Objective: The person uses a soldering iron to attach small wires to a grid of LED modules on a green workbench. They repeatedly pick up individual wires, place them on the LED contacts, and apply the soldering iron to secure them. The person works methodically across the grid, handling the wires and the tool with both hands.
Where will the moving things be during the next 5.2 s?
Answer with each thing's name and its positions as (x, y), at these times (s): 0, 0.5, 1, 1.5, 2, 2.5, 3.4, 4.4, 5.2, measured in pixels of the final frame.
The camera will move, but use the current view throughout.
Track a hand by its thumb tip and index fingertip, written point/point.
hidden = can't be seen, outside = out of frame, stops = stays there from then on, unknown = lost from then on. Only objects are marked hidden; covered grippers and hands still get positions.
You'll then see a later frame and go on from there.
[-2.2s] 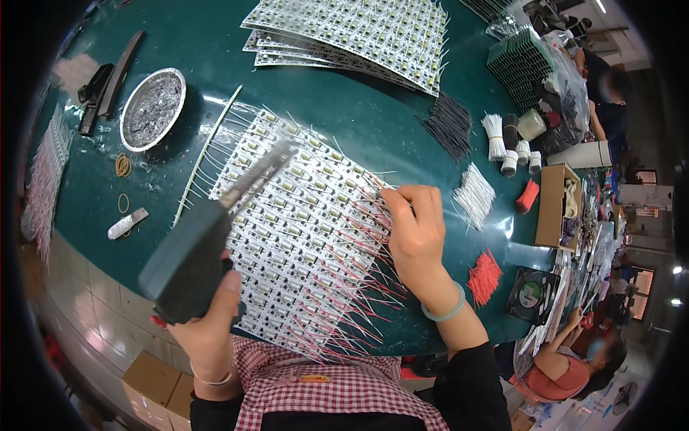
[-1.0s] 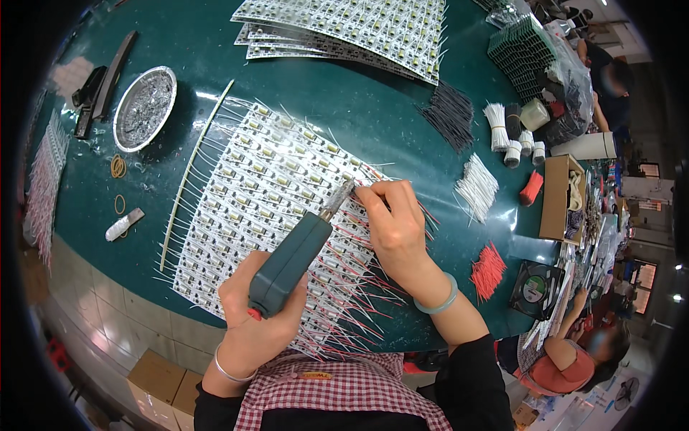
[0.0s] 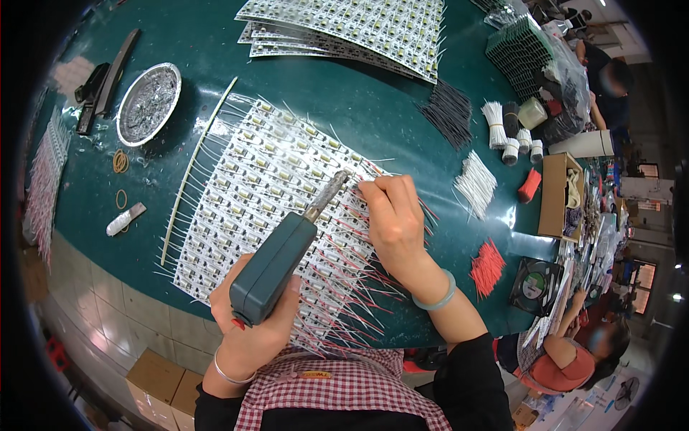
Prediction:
dark green soldering gun: (282, 254) (284, 264) (291, 264) (280, 268) (273, 275) (281, 279) (270, 283) (270, 295) (270, 298)
small bunch of black wires: (368, 187) (360, 201) (359, 200) (359, 199) (354, 211) (353, 212) (354, 214) (346, 229) (346, 228)
left hand: (292, 278)/(284, 263) (291, 285)/(283, 274) (294, 285)/(280, 285) (287, 290)/(280, 279) (282, 296)/(275, 282) (285, 300)/(274, 291) (281, 306)/(274, 294) (276, 316)/(267, 306) (276, 317)/(268, 312)
right hand: (372, 206)/(368, 183) (364, 220)/(358, 199) (363, 219)/(358, 198) (364, 219)/(358, 197) (360, 230)/(353, 211) (359, 232)/(350, 213) (359, 232)/(351, 214) (356, 249)/(343, 230) (350, 248)/(343, 228)

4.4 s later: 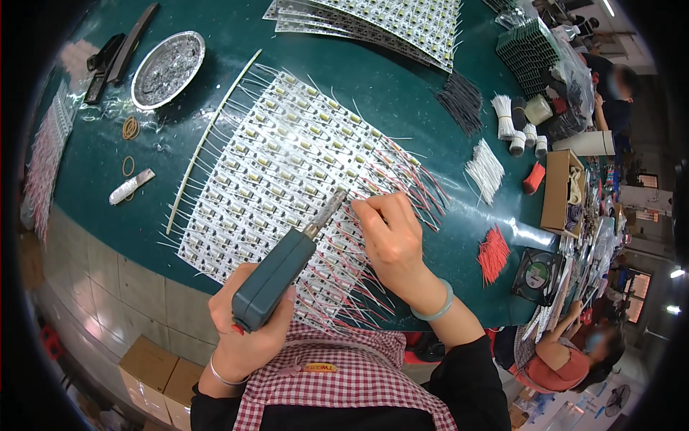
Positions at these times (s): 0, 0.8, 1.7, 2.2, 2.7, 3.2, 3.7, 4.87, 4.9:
dark green soldering gun: (282, 267) (282, 271) (271, 280) (275, 282) (269, 284) (264, 286) (263, 297) (260, 300) (258, 302)
small bunch of black wires: (362, 204) (361, 204) (355, 217) (354, 215) (354, 215) (355, 216) (347, 230) stops
left hand: (287, 290)/(278, 278) (286, 291)/(279, 285) (278, 301)/(272, 288) (280, 301)/(269, 293) (275, 303)/(270, 296) (275, 307)/(268, 293) (271, 313)/(264, 303) (269, 320)/(262, 307) (268, 320)/(262, 308)
right hand: (370, 225)/(359, 204) (364, 224)/(359, 202) (361, 236)/(353, 217) (360, 235)/(351, 217) (360, 233)/(351, 216) (359, 235)/(354, 219) (351, 244)/(343, 230) stops

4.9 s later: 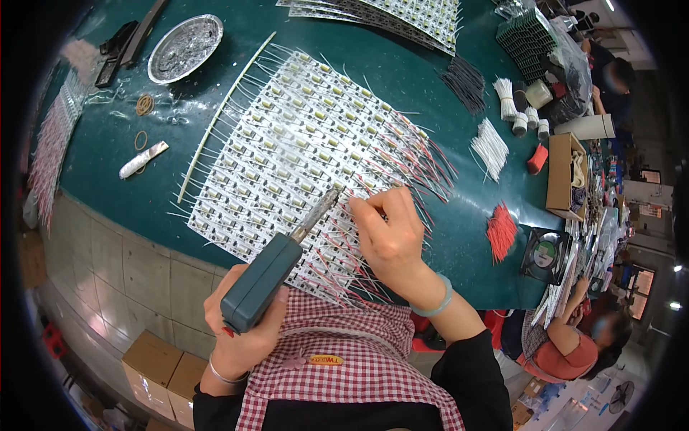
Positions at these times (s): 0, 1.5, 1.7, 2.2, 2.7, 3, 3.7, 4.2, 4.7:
dark green soldering gun: (269, 272) (266, 286) (263, 286) (256, 290) (262, 293) (264, 294) (257, 296) (259, 296) (268, 296)
small bunch of black wires: (360, 200) (352, 213) (353, 212) (342, 232) (340, 227) stops
left hand: (279, 291)/(273, 277) (275, 305)/(268, 292) (276, 305)/(269, 290) (269, 308)/(262, 293) (271, 312)/(262, 299) (272, 311)/(263, 298) (266, 314)/(259, 304) stops
right hand: (361, 216)/(356, 202) (353, 223)/(349, 214) (356, 224)/(351, 214) (341, 233)/(344, 232) (340, 228)/(344, 231) (340, 226)/(343, 228) (340, 225)/(347, 232) (340, 224)/(343, 227) (340, 225)/(343, 227)

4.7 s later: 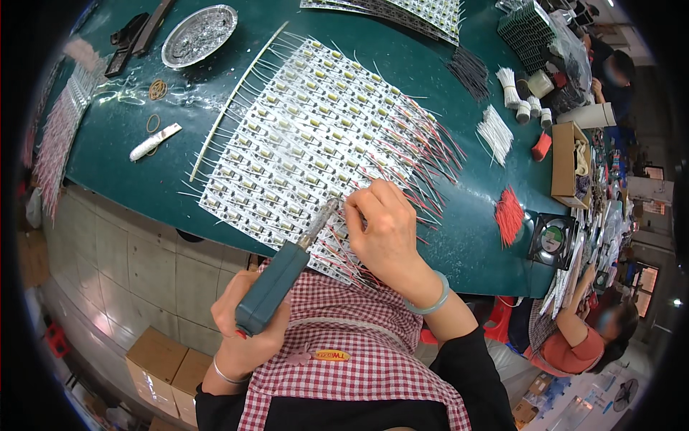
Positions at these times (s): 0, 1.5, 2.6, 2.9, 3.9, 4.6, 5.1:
dark green soldering gun: (279, 277) (165, 200) (246, 285) (257, 289) (271, 297) (250, 282) (251, 276)
small bunch of black wires: (352, 203) (384, 137) (343, 214) (341, 215) (341, 215) hidden hidden
left hand: (280, 295)/(269, 286) (196, 212)/(180, 197) (271, 306)/(261, 293) (275, 308)/(267, 294) (279, 313)/(274, 305) (275, 297)/(262, 289) (271, 292)/(261, 282)
right hand: (352, 206)/(355, 207) (390, 142)/(389, 139) (347, 220)/(347, 218) (345, 221)/(346, 220) (345, 219)/(348, 218) (453, 115)/(455, 115) (453, 77)/(457, 76)

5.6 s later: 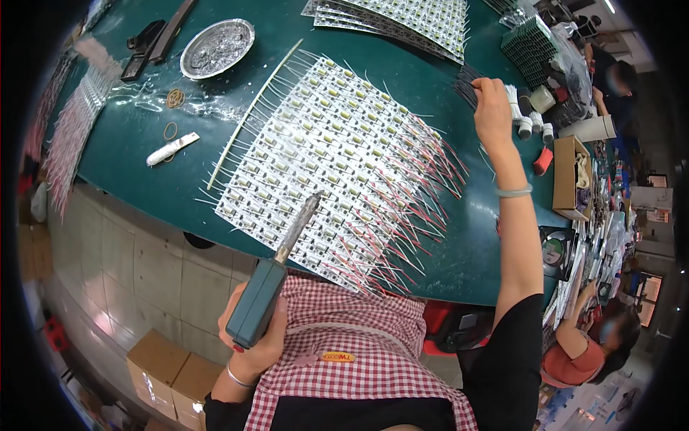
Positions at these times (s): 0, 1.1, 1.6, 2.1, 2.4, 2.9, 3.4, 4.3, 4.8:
dark green soldering gun: (263, 290) (247, 297) (265, 308) (277, 309) (281, 309) (271, 314) (277, 309) (265, 319) (272, 319)
small bunch of black wires: (475, 86) (365, 222) (350, 245) (351, 247) (350, 247) (349, 246) (350, 245) (343, 258) (342, 258)
left hand: (278, 303)/(271, 290) (274, 319)/(267, 306) (281, 325)/(274, 314) (286, 325)/(280, 314) (286, 324)/(280, 315) (281, 328)/(277, 319) (283, 325)/(280, 314) (277, 334)/(272, 324) (280, 331)/(275, 325)
right hand: (475, 92)/(475, 85) (386, 231)/(374, 221) (354, 260)/(347, 244) (354, 263)/(348, 245) (352, 259)/(346, 246) (350, 257)/(345, 246) (352, 262)/(348, 245) (344, 267)/(341, 257) (343, 267)/(340, 257)

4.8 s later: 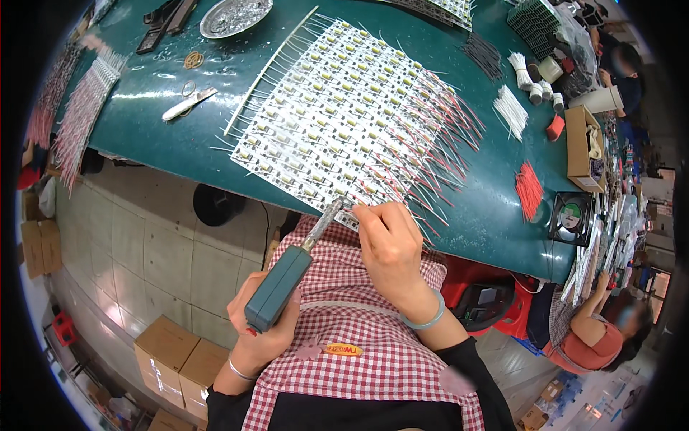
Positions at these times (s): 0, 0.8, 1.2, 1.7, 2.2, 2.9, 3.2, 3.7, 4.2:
dark green soldering gun: (284, 278) (274, 279) (263, 283) (271, 287) (278, 288) (260, 286) (264, 285) (140, 164) (150, 63)
small bunch of black wires: (362, 210) (361, 210) (398, 236) (355, 224) (355, 223) (354, 222) (353, 223) (468, 211) (484, 155)
left hand: (292, 293)/(287, 284) (286, 298)/(281, 286) (279, 300)/(273, 286) (281, 306)/(276, 294) (285, 304)/(281, 294) (280, 306)/(271, 293) (283, 305)/(275, 293) (148, 172)/(145, 161) (141, 62)/(143, 68)
right hand: (363, 221)/(359, 207) (366, 223)/(361, 209) (401, 250)/(399, 236) (355, 235)/(352, 223) unknown

